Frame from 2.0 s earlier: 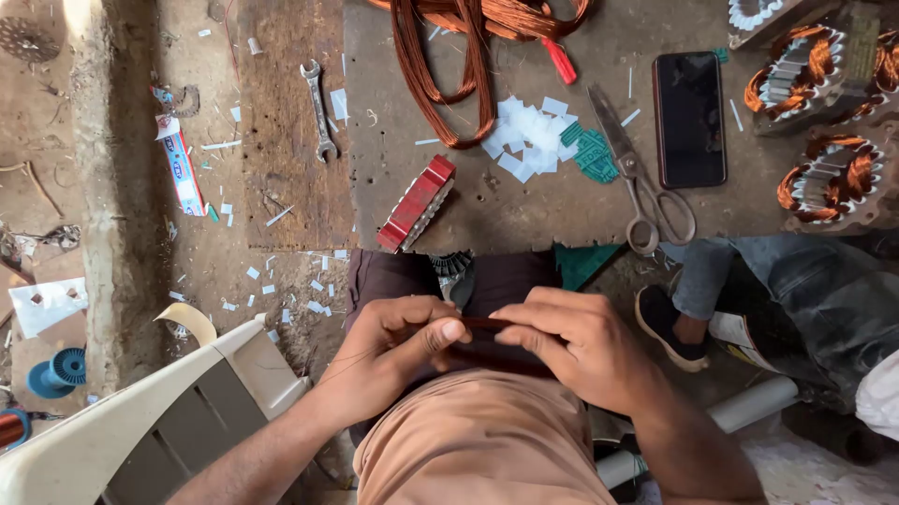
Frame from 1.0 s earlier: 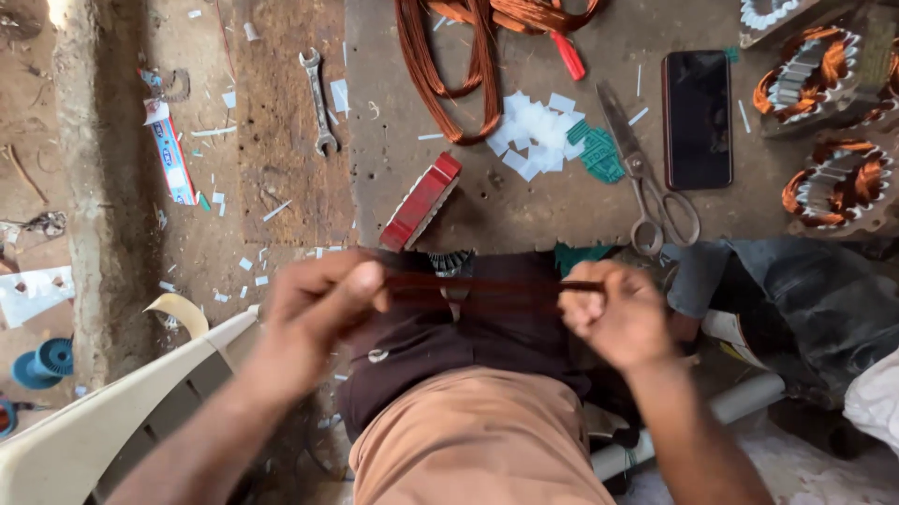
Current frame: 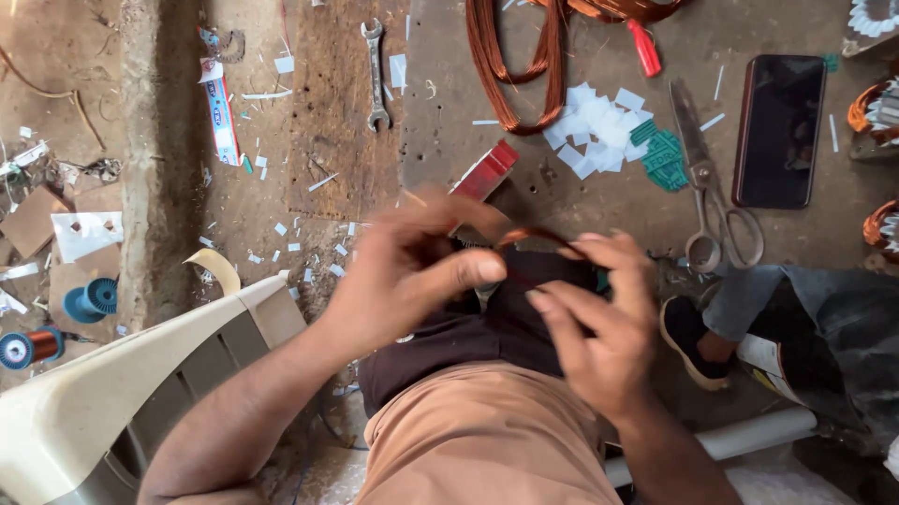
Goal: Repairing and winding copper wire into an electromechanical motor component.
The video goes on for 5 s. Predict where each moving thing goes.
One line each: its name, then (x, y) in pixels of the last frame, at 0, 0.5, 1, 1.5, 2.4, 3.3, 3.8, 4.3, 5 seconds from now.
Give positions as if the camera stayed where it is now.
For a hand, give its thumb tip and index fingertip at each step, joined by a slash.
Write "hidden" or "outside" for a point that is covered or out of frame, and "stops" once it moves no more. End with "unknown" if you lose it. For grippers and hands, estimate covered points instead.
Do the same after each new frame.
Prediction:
red motor stator core: (479, 180) (482, 184) (475, 197) stops
copper wire coil: (541, 260) (639, 297) (598, 267) (510, 210) (499, 215) (502, 225) (500, 222) (513, 231) (513, 231)
green insulation paper piece: hidden hidden hidden hidden hidden hidden hidden (623, 195) (618, 257)
left hand: (483, 235)/(486, 234) (460, 174)/(455, 155) (437, 189)/(440, 191) (452, 186)/(452, 189) (445, 199)/(441, 187) (452, 192)/(465, 176) (411, 157)/(406, 155) (376, 145)/(350, 94) (574, 322)/(580, 298)
right hand: (534, 301)/(541, 287) (607, 310)/(619, 301) (574, 283)/(584, 275) (494, 231)/(504, 215) (511, 216)/(517, 192) (512, 216)/(511, 202) (518, 215)/(510, 202) (624, 208)/(626, 194) (621, 263)/(635, 251)

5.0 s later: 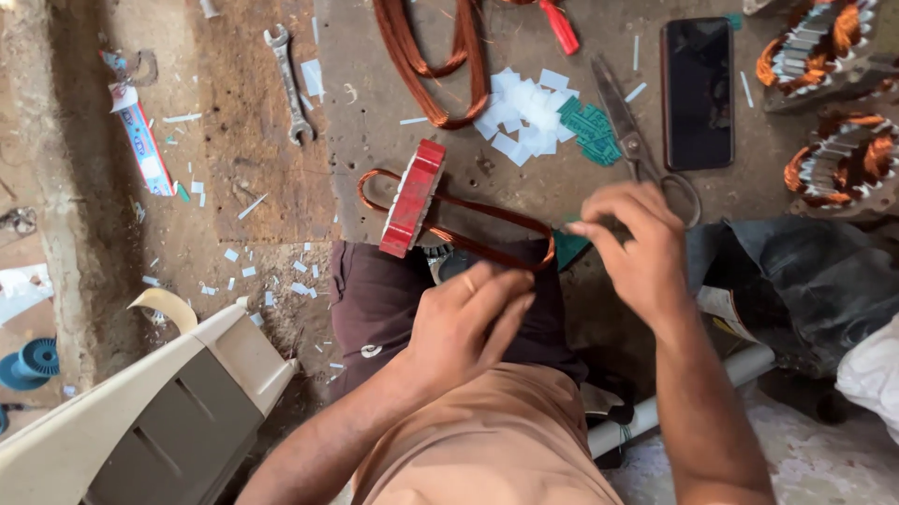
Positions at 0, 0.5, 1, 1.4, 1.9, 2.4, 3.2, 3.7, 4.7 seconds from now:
copper wire coil: (461, 220) (461, 220) (461, 220) (448, 217) (448, 218) (484, 221) (465, 203) stops
green insulation paper piece: (569, 229) (512, 299) (448, 193) (446, 192) hidden hidden hidden hidden hidden
green insulation paper piece: hidden hidden hidden hidden hidden (578, 116) (478, 283) (449, 221) hidden
left hand: (528, 303)/(530, 279) (495, 313)/(497, 288) (383, 180)/(391, 159) (398, 178)/(398, 161) (397, 179)/(398, 164) (392, 174)/(391, 161) (467, 298)/(465, 266) (370, 205)/(378, 190) (389, 212)/(394, 195)
right hand: (573, 234)/(584, 220) (513, 302)/(520, 277) (453, 202)/(460, 189) (459, 201)/(463, 190) (463, 208)/(449, 185) (584, 131)/(599, 105) (485, 292)/(488, 261) (452, 229)/(458, 212) (446, 228)/(439, 209)

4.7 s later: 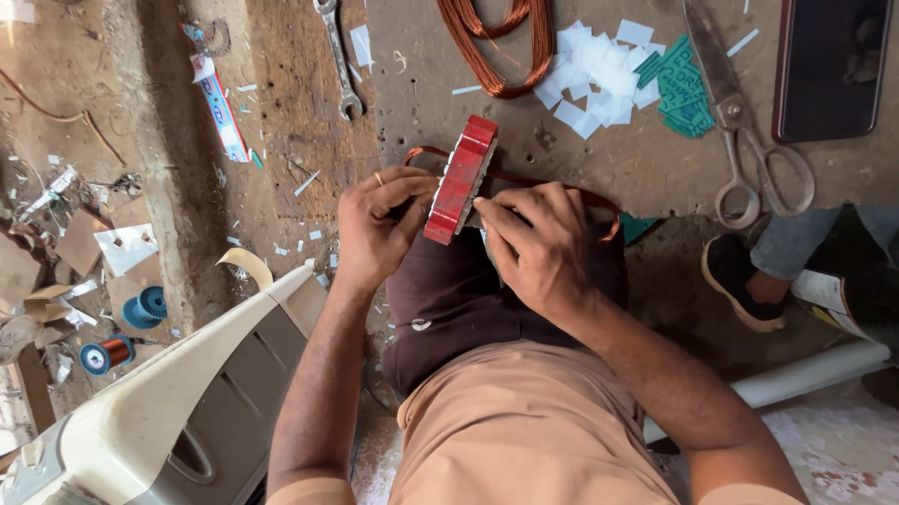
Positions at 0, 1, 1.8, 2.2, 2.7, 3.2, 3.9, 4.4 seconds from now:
red motor stator core: (459, 180) (462, 179) (492, 187) (492, 187) (492, 187) (492, 187) (492, 187) (476, 190)
copper wire coil: (513, 187) (545, 220) (589, 247) (656, 219) (555, 227) (615, 157) (537, 191) (521, 183)
left hand: (426, 199)/(432, 181) (440, 171)/(442, 156) (697, 248)/(684, 219) (738, 170)/(709, 161) (711, 187)/(668, 173) (653, 76)/(623, 72) (354, 5)/(383, 64) (456, 213)/(476, 192)
right hand: (487, 221)/(479, 201) (667, 261)/(665, 270) (685, 256)/(700, 246) (558, 242)/(523, 210) (604, 258)/(601, 255) (563, 168)/(556, 174) (495, 224)/(490, 208) (483, 226)/(476, 206)

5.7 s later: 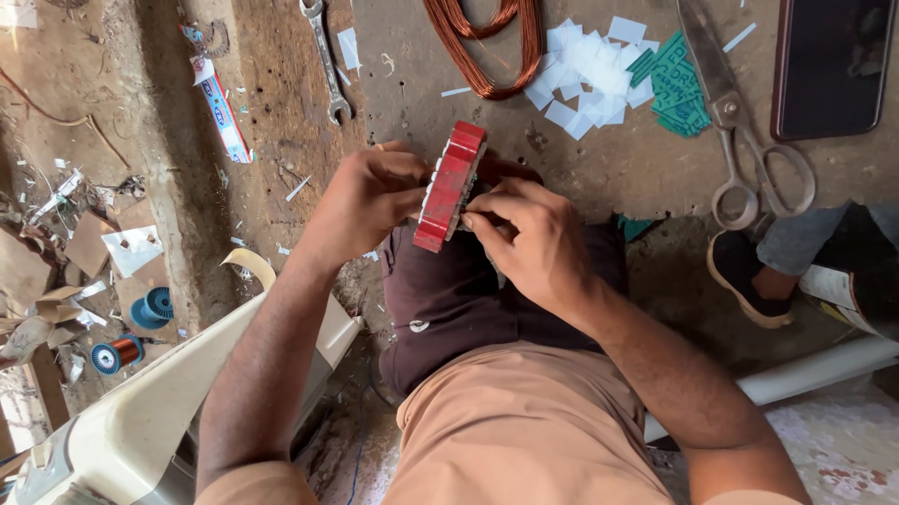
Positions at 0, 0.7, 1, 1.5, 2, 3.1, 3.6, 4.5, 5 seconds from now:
copper wire coil: (499, 175) (467, 172) (460, 166) (457, 168) (460, 172) (489, 207) (479, 207) (480, 218) (479, 217)
left hand: (437, 197)/(439, 190) (427, 178)/(426, 166) (424, 176)/(429, 174) (432, 177)/(437, 163) (429, 179)/(439, 167) (412, 189)/(427, 178) (435, 181)/(456, 168) (439, 183)/(450, 162) (433, 183)/(440, 169)
right hand: (470, 220)/(475, 212) (472, 230)/(474, 217) (475, 226)/(476, 210) (487, 219)/(471, 212) (486, 250)/(462, 220) (551, 241)/(567, 225) (490, 199)/(492, 186) (496, 198)/(489, 183) (497, 191)/(488, 178)

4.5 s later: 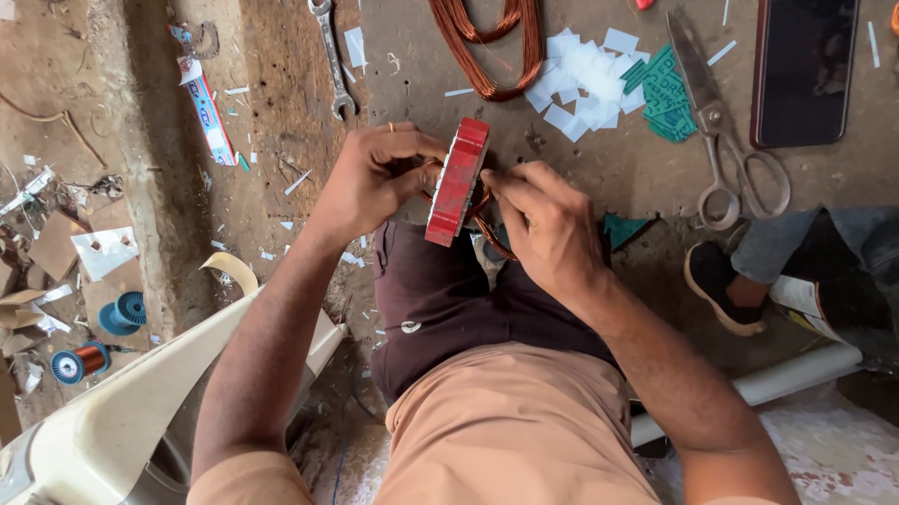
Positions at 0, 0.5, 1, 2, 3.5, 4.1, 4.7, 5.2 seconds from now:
red motor stator core: (457, 181) (456, 185) (453, 185) (446, 178) (442, 177) (420, 200) (458, 191) (462, 176)
copper wire coil: (480, 208) (479, 207) (478, 206) (479, 177) (513, 207) (479, 150) (476, 212) (488, 182)
left hand: (440, 174)/(451, 154) (435, 173)/(442, 159) (433, 163)/(449, 135) (430, 173)/(438, 159) (478, 170)/(476, 126) (439, 160)/(411, 119) (465, 181)/(488, 134) (470, 163)/(473, 94)
right hand: (497, 188)/(490, 173) (498, 182)/(489, 169) (497, 182)/(492, 173) (484, 222)/(470, 208) (568, 227)/(555, 225) (538, 172)/(515, 126) (489, 252)/(477, 244) (479, 218)/(479, 205)

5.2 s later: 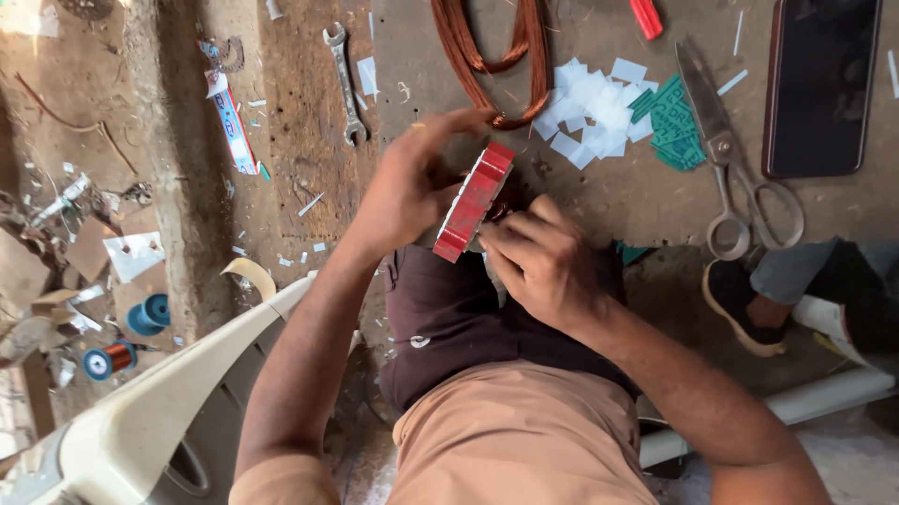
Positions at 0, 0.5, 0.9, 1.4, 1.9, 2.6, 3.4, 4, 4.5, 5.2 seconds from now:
copper wire coil: (499, 208) (498, 201) (496, 197) (495, 194) (492, 195) (464, 182) (456, 192) (455, 190) (463, 188) (483, 200)
left hand: (481, 189)/(485, 122) (453, 193)/(451, 190) (482, 224)/(492, 213) (452, 209)/(470, 200) (453, 208)/(468, 193) (448, 209)/(462, 199) (432, 209)/(447, 197) (451, 207)/(472, 163) (448, 205)/(480, 164) (387, 220)/(377, 241)
right hand: (489, 243)/(489, 231) (501, 237)/(498, 225) (494, 238)/(482, 217) (491, 230)/(493, 219) (489, 231)/(490, 222) (485, 235)/(487, 220) (479, 242)/(489, 216) (487, 238)/(478, 226) (491, 242)/(476, 234) (566, 263)/(568, 254)

